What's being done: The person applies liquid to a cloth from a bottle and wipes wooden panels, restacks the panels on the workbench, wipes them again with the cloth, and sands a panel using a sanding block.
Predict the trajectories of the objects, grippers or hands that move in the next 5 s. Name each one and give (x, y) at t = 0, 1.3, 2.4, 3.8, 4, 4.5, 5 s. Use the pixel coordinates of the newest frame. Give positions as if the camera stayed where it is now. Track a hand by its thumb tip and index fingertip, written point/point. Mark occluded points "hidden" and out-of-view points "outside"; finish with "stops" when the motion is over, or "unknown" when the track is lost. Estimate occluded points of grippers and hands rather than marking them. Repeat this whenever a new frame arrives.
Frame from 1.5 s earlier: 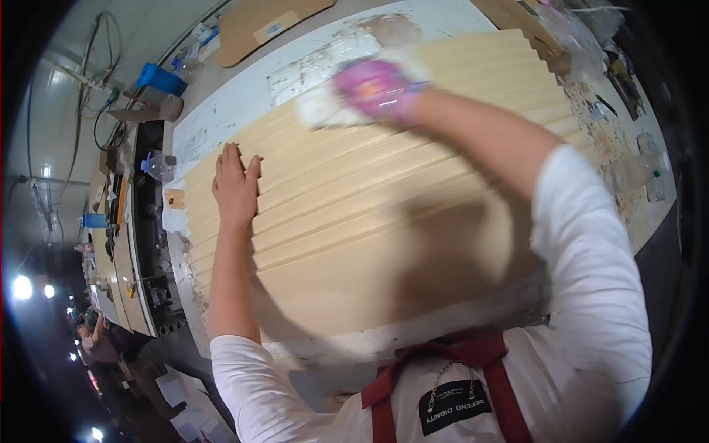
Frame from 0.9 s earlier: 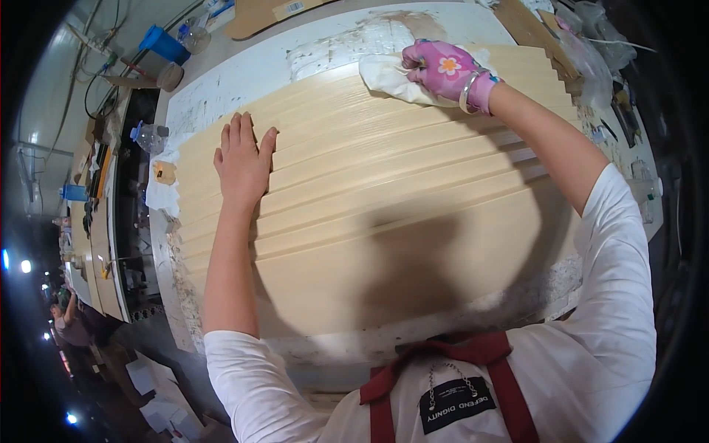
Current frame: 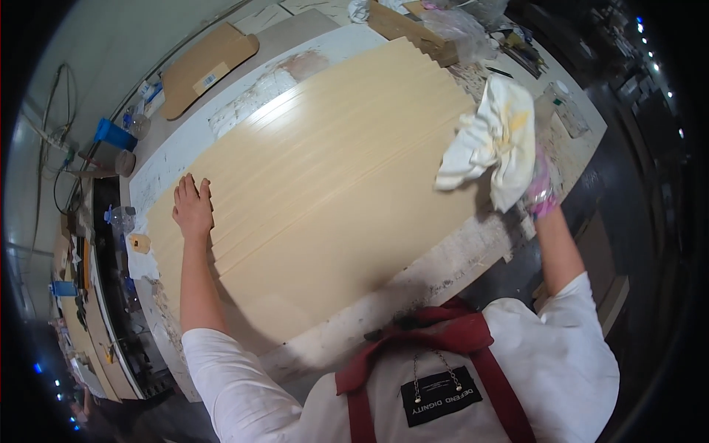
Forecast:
stained white cloth: (493, 142) (547, 210) (554, 213) (548, 179) (539, 184) (532, 186) (528, 189)
clear plastic bottle with white cap and green label: (549, 114) (549, 114) (549, 114) (531, 169) (539, 178) (545, 156) (535, 156)
left hand: (205, 182)/(188, 175) (547, 206)/(536, 193) (558, 180)/(550, 177) (517, 189)/(531, 167) (523, 188)/(538, 177) (518, 156)/(536, 145) (512, 157)/(527, 149)
right hand: (529, 135)/(507, 120) (567, 200)/(559, 180) (574, 211)/(560, 198) (565, 185)/(547, 176) (556, 184)/(538, 175) (550, 182)/(532, 172) (548, 189)/(530, 177)

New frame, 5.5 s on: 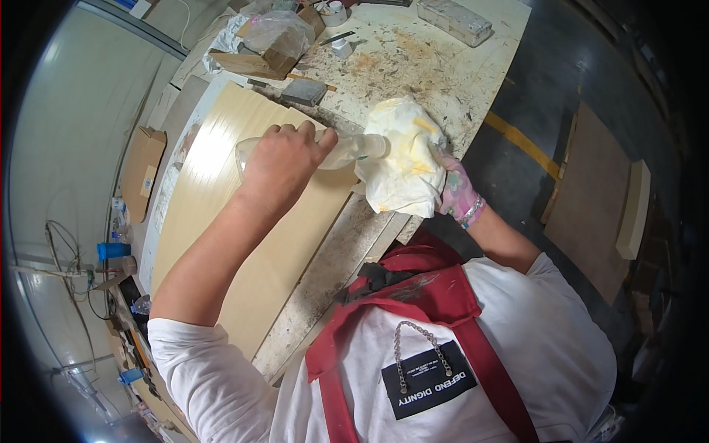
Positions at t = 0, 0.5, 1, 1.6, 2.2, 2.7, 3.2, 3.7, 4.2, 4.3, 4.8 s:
stained white cloth: (403, 157) (406, 158) (409, 162) (408, 157) (460, 64) (447, 115) (198, 203) (229, 187) (229, 208) (219, 234) (247, 165)
clear plastic bottle with white cap and green label: (314, 152) (320, 146) (333, 153) (342, 159) (380, 64) (367, 72) stops
left hand: (302, 157)/(323, 137) (310, 155)/(329, 133) (318, 168)/(332, 143) (341, 162)/(355, 147) (390, 90)/(370, 61) (352, 129)/(329, 103) (247, 300)/(228, 288) (252, 301)/(235, 287) (249, 305)/(231, 291) (249, 308)/(231, 294) (244, 318)/(224, 306)
right hand: (431, 144)/(406, 139) (433, 142)/(408, 140) (437, 140)/(410, 137) (444, 131)/(410, 130) (489, 79)/(477, 69) (476, 111)/(452, 104) (232, 234)/(215, 212) (247, 220)/(236, 190) (248, 237)/(240, 204) (247, 253)/(226, 225) (267, 206)/(253, 178)

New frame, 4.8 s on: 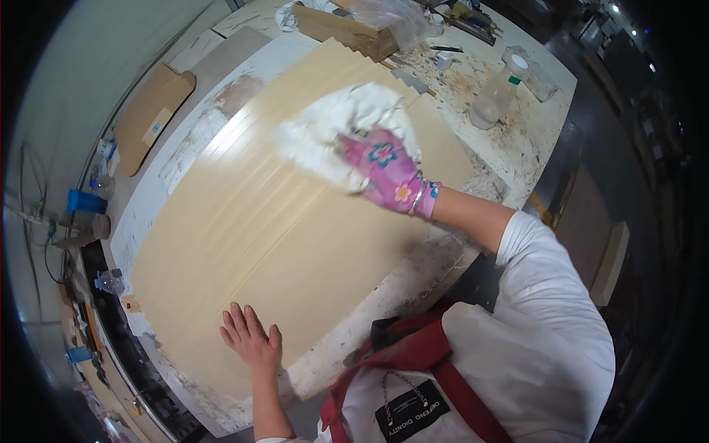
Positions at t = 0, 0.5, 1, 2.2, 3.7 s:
stained white cloth: (346, 133) (255, 199) (269, 139) (356, 50) (306, 56)
left hand: (271, 325)/(244, 306) (267, 326)/(241, 309) (247, 338)/(220, 325) stops
right hand: (355, 188)/(346, 151) (280, 233)/(257, 211) (290, 165)/(273, 138) (378, 57)/(377, 48) (305, 57)/(305, 58)

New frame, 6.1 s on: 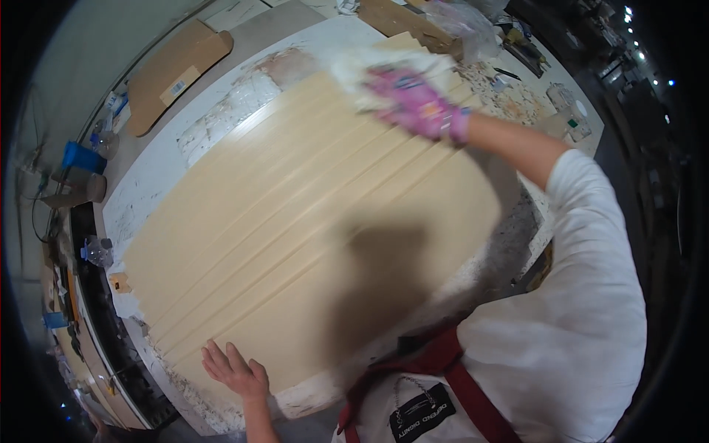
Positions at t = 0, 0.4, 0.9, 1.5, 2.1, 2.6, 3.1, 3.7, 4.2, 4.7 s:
stained white cloth: (382, 75) (260, 135) (179, 213) (164, 210) (211, 157) (203, 162) (230, 139) (225, 137) (183, 191) (367, 59)
right hand: (377, 114)/(365, 89) (282, 178)/(256, 165) (188, 256)/(174, 231) (162, 260)/(151, 237) (216, 195)/(199, 182) (220, 185)/(212, 180) (246, 158)/(240, 150) (246, 160)/(231, 158) (178, 246)/(166, 221) (352, 71)/(346, 61)

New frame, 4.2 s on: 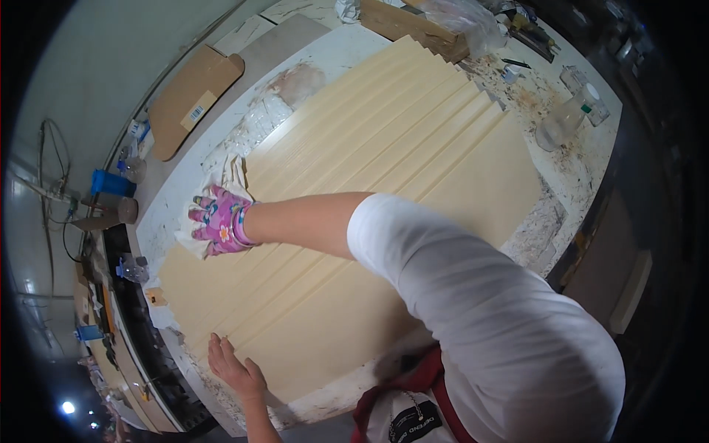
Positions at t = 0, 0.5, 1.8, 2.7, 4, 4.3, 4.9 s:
stained white cloth: (213, 205) (379, 63) (450, 45) (418, 81) (357, 179) (198, 323) (185, 341)
right hand: (210, 256)/(198, 233) (367, 77)/(359, 67) (437, 46)/(434, 36) (405, 112)/(399, 86) (374, 217)/(355, 196) (234, 339)/(215, 332) (217, 363)/(204, 357)

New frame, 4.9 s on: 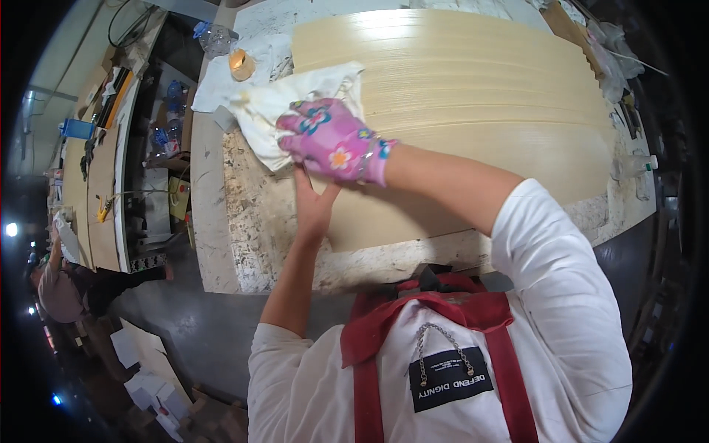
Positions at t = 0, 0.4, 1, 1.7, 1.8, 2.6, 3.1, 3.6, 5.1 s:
stained white cloth: (288, 109) (393, 100) (518, 78) (547, 76) (468, 68) (366, 60) (502, 35) (425, 29) (295, 46)
left hand: (339, 177)/(303, 150) (347, 179)/(311, 151) (342, 163)/(299, 132) (326, 135)/(290, 111) (322, 134)/(287, 113) (320, 135)/(289, 114) (324, 90)/(306, 75) (308, 78)/(292, 68) (313, 70)/(303, 59)
right hand: (312, 156)/(294, 142) (405, 147)/(386, 126) (521, 118)/(512, 96) (534, 105)/(526, 88) (474, 103)/(464, 86) (387, 102)/(378, 78) (513, 69)/(503, 46) (436, 50)/(423, 32) (313, 47)/(311, 41)

